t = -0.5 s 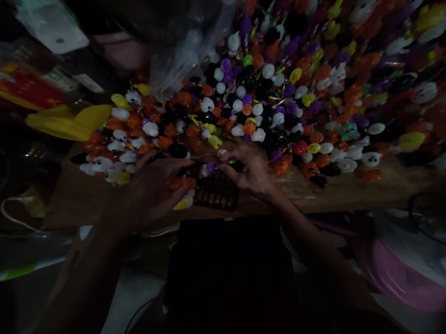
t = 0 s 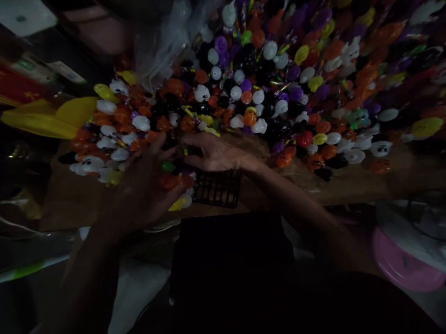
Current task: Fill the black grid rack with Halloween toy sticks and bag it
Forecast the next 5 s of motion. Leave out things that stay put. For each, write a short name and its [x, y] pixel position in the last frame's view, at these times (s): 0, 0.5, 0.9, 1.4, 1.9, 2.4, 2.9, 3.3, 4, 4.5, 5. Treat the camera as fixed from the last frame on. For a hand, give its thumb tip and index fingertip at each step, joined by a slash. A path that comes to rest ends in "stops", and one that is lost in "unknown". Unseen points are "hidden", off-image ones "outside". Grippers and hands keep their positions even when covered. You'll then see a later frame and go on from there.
white toy stick with yellow collar: [222, 150] [222, 150] [222, 150] [222, 150] [213, 161] [187, 156] [187, 162] [183, 168] stops
right hand: [185, 158]/[183, 159] [188, 165]/[182, 166] [182, 179]/[176, 175] [242, 162]/[241, 163] [216, 171]/[216, 173] [189, 173]/[194, 176] [188, 177]/[190, 174] [191, 177]/[189, 172] [200, 175]/[193, 175] [191, 131]/[184, 119] [194, 117]/[195, 112]

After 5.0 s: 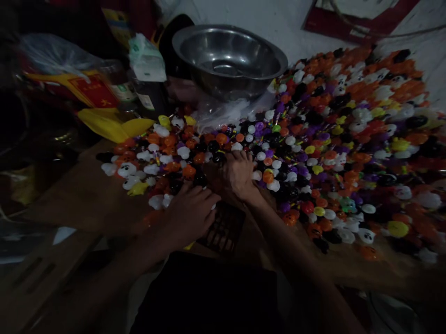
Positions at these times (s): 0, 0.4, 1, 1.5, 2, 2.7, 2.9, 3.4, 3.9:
black toy stick with white collar: hidden hidden [222, 208] [223, 210] [222, 194] [230, 183] [257, 185] [250, 187] [250, 187]
left hand: [212, 208]/[218, 205] [212, 207]/[218, 205] [211, 206]/[214, 194] [209, 206]/[212, 196] [208, 210]/[211, 202] [205, 211]/[207, 199] [206, 211]/[209, 200] [206, 211]/[209, 199] [206, 210]/[209, 194]
right hand: [225, 164]/[225, 160] [221, 152]/[218, 153] [245, 223]/[241, 220] [245, 220]/[241, 212] [229, 203]/[223, 200] [222, 198]/[222, 199] [249, 204]/[250, 204] [259, 186]/[255, 191] unknown

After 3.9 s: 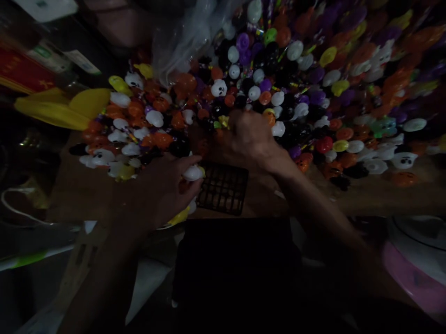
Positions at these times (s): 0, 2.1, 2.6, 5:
black toy stick with white collar: [251, 138] [251, 138] [251, 138] [158, 160]

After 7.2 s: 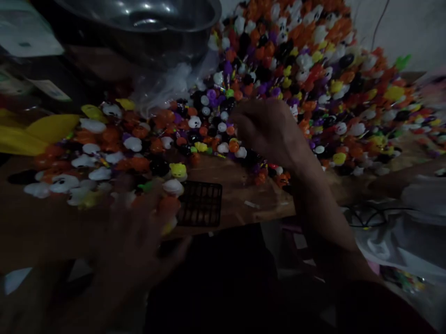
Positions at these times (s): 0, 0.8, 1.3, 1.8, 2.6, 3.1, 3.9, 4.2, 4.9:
yellow chick toy stick with green collar: [201, 147] [201, 147] [208, 185] [228, 177] [198, 198] [194, 210] [188, 232] [138, 277] [161, 278]
white toy stick with red collar: [223, 148] [223, 148] [223, 148] [223, 148] [219, 144] [238, 145] [213, 191] [212, 188] [200, 196]
left hand: [181, 238]/[184, 221] [212, 223]/[218, 208] [199, 241]/[214, 226] unknown
right hand: [229, 124]/[232, 146] [225, 166]/[224, 165] [222, 199]/[221, 200] [216, 210]/[212, 207] [219, 144]/[217, 141] [237, 139]/[233, 146] [217, 207]/[215, 205] [214, 204]/[214, 204] [192, 205]/[193, 204]

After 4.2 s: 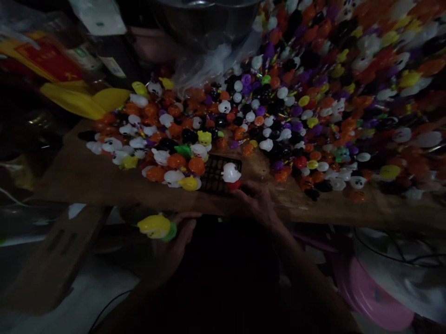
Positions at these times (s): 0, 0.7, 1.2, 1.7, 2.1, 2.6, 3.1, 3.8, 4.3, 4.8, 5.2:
yellow chick toy stick with green collar: [155, 226] [187, 233] [186, 224] [182, 213] [192, 212] [205, 199] [231, 182] [209, 176] [211, 176] stops
white toy stick with red collar: [231, 173] [218, 179] [222, 179] [209, 185] [209, 183] [208, 186] [208, 186] [211, 188] [210, 185] [214, 186] [213, 187]
left hand: [195, 219]/[198, 216] [203, 220]/[209, 214] [204, 213]/[210, 210] [201, 211]/[209, 207] [210, 217]/[215, 216] [223, 217]/[220, 224] [205, 217]/[210, 212] [208, 194]/[209, 184] [200, 192]/[205, 181] [215, 186]/[217, 175] [212, 188]/[217, 177]
right hand: [230, 189]/[230, 189] [209, 186]/[210, 185] [212, 187]/[213, 187] [207, 192]/[208, 193] [209, 191]/[208, 191] [214, 222]/[206, 212] [234, 191]/[232, 187] [228, 169]/[224, 172] [211, 173]/[204, 174] [252, 145]/[245, 145] [250, 140]/[246, 143]

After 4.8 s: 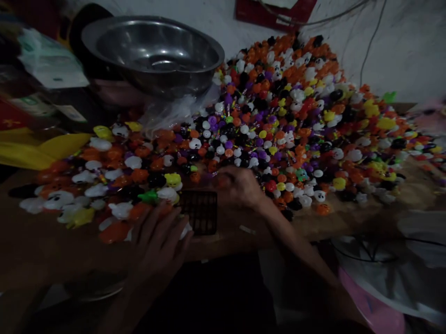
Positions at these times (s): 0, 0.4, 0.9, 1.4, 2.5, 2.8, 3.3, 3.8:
purple toy stick: hidden hidden [204, 176] [224, 198] hidden hidden [221, 195] [221, 195]
orange pumpkin toy stick with yellow collar: [222, 179] [222, 179] [222, 179] [222, 179] [222, 179] [222, 179] [216, 183] [209, 187]
left hand: [187, 229]/[188, 218] [184, 232]/[188, 220] [183, 233]/[187, 222] [186, 230]/[189, 215] [187, 224]/[190, 215] [188, 224]/[192, 217] [187, 226]/[185, 208] [186, 226]/[183, 202]
right hand: [222, 178]/[215, 179] [220, 171]/[217, 175] [211, 175]/[208, 173] [231, 208]/[228, 209] [236, 200]/[231, 195] [228, 184]/[225, 184] [220, 168]/[222, 170] [204, 209]/[199, 207]

